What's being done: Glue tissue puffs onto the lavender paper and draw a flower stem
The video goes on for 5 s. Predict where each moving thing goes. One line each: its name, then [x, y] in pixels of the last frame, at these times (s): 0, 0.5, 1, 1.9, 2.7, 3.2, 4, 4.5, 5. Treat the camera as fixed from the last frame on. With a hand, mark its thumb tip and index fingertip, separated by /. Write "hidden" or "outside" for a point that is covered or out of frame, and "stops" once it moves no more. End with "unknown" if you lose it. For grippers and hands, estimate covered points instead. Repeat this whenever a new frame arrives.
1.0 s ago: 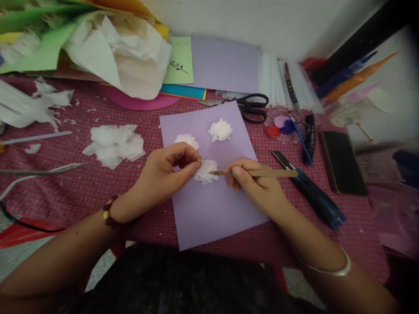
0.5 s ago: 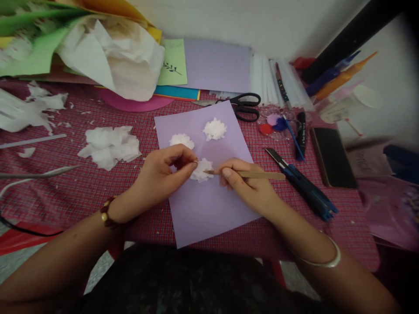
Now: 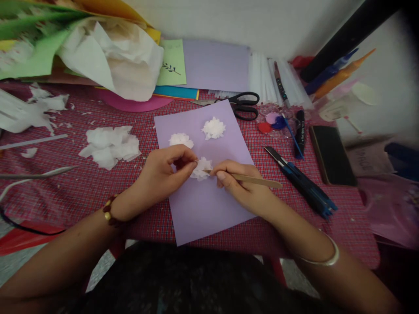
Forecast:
wooden stick tool: [244, 178] [244, 183] [242, 184] [246, 177] [246, 174] [246, 177] [252, 174] [257, 167] [245, 181]
small white tissue square: [200, 167] [203, 169] [202, 168] [192, 158] [186, 157] [185, 157] [190, 160] [191, 166] [203, 176]
left hand: [194, 164]/[194, 166] [197, 169]/[198, 172] [195, 167]/[198, 170] [188, 153]/[185, 154] [184, 150]/[179, 152] [181, 150]/[178, 152] [188, 155]/[183, 157] [189, 161]/[186, 162] [200, 176]/[200, 174]
right hand: [217, 174]/[214, 181] [216, 177]/[212, 185] [215, 179]/[212, 185] [219, 172]/[215, 178] [221, 170]/[215, 175] [219, 173]/[214, 177] [223, 167]/[218, 173] [229, 158]/[221, 168] [219, 172]/[214, 178]

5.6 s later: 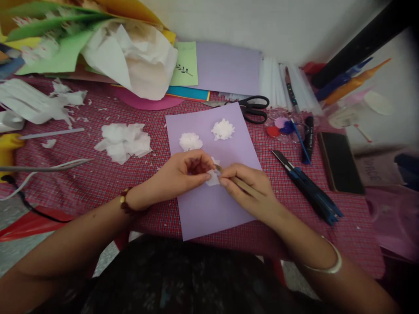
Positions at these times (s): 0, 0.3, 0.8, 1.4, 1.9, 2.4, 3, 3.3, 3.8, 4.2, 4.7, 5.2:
wooden stick tool: [245, 186] [261, 184] [269, 162] [262, 172] [263, 179] [258, 184] [264, 183] [261, 183] [261, 181] [263, 181] [267, 184] [266, 190]
small white tissue square: [213, 177] [210, 167] [199, 151] hidden hidden hidden hidden hidden hidden hidden hidden hidden
thin white tissue piece: hidden hidden hidden hidden hidden hidden hidden [135, 135] [93, 114] [109, 123] [101, 123] [102, 128]
tiny white tissue scrap: hidden hidden [194, 168] [194, 168] [198, 163] [119, 176] stops
left hand: [214, 176]/[214, 172] [207, 166]/[207, 166] [199, 151]/[200, 146] [185, 158]/[187, 155] [196, 163]/[191, 163] [118, 156]/[116, 169] [149, 133]/[153, 128] [132, 143]/[126, 149] [83, 110]/[93, 129] [109, 125]/[105, 128] [105, 120]/[110, 131] [114, 129]/[110, 119]
right hand: [221, 180]/[222, 186] [230, 171]/[228, 178] [239, 162]/[229, 174] [230, 170]/[223, 176] [230, 172]/[221, 171] [225, 179]/[216, 179] [230, 177]/[221, 176] [228, 179]/[220, 178] [229, 177]/[221, 177] [229, 177]/[221, 175] [232, 176]/[223, 175] [230, 179]/[220, 179]

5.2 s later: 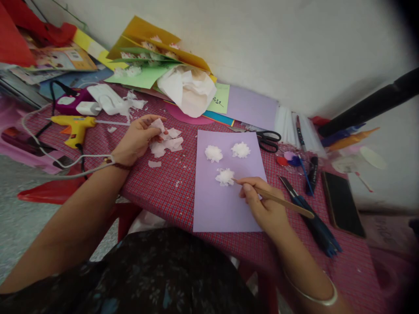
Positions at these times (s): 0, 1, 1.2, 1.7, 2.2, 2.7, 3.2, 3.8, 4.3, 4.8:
wooden stick tool: [273, 198] [272, 197] [272, 198] [272, 199] [269, 197] [270, 197] [270, 196] [271, 195] [276, 178] [264, 165]
thin white tissue piece: [158, 126] [164, 129] [164, 130] [167, 132] [168, 133] [160, 126] [164, 130] [168, 108] hidden hidden
left hand: [165, 130]/[164, 122] [166, 127]/[160, 134] [166, 130]/[161, 135] [168, 131]/[164, 136] [169, 133]/[165, 136] [161, 125]/[156, 127] [165, 130]/[162, 132] [168, 107]/[159, 115] unknown
right hand: [245, 185]/[236, 183] [244, 185]/[236, 183] [245, 186]/[236, 184] [244, 187]/[235, 185] [243, 186]/[235, 184] [243, 186]/[235, 184] [244, 185]/[236, 184] [245, 184]/[237, 183] [258, 172]/[251, 175] [246, 160]/[241, 165]

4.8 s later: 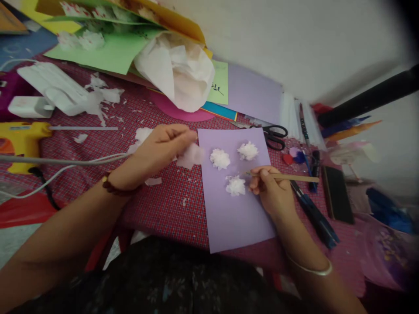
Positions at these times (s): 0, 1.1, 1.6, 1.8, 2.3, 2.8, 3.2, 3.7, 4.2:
wooden stick tool: [282, 176] [294, 183] [322, 187] [308, 188] [307, 184] [310, 188] [308, 194] [310, 195] [299, 194]
right hand: [260, 170]/[253, 174] [268, 173]/[259, 175] [290, 175]/[279, 176] [282, 178]/[271, 177] [282, 174]/[272, 174] [281, 177]/[273, 178] [279, 182]/[270, 183] [281, 180]/[271, 181] [271, 183]/[262, 183]

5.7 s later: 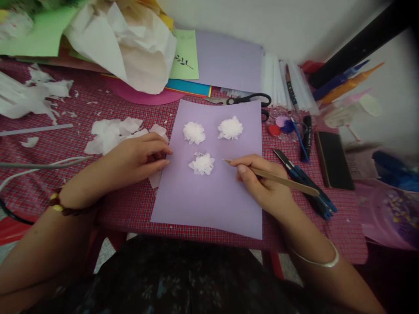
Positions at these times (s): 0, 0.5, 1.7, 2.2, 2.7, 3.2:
wooden stick tool: [272, 177] [259, 179] [256, 183] stops
right hand: [239, 167]/[230, 167] [231, 172]/[223, 172] [229, 176]/[222, 172] stops

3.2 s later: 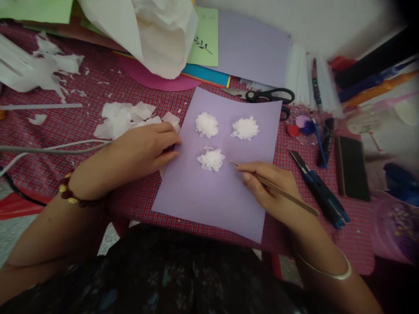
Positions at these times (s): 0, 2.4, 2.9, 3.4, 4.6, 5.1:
wooden stick tool: [274, 188] [273, 191] [274, 192] [276, 193] [295, 184] [272, 171]
right hand: [244, 175]/[235, 171] [242, 177]/[234, 172] [243, 178]/[234, 173] [243, 178]/[234, 173] [256, 170]/[246, 168] [274, 168]/[255, 161]

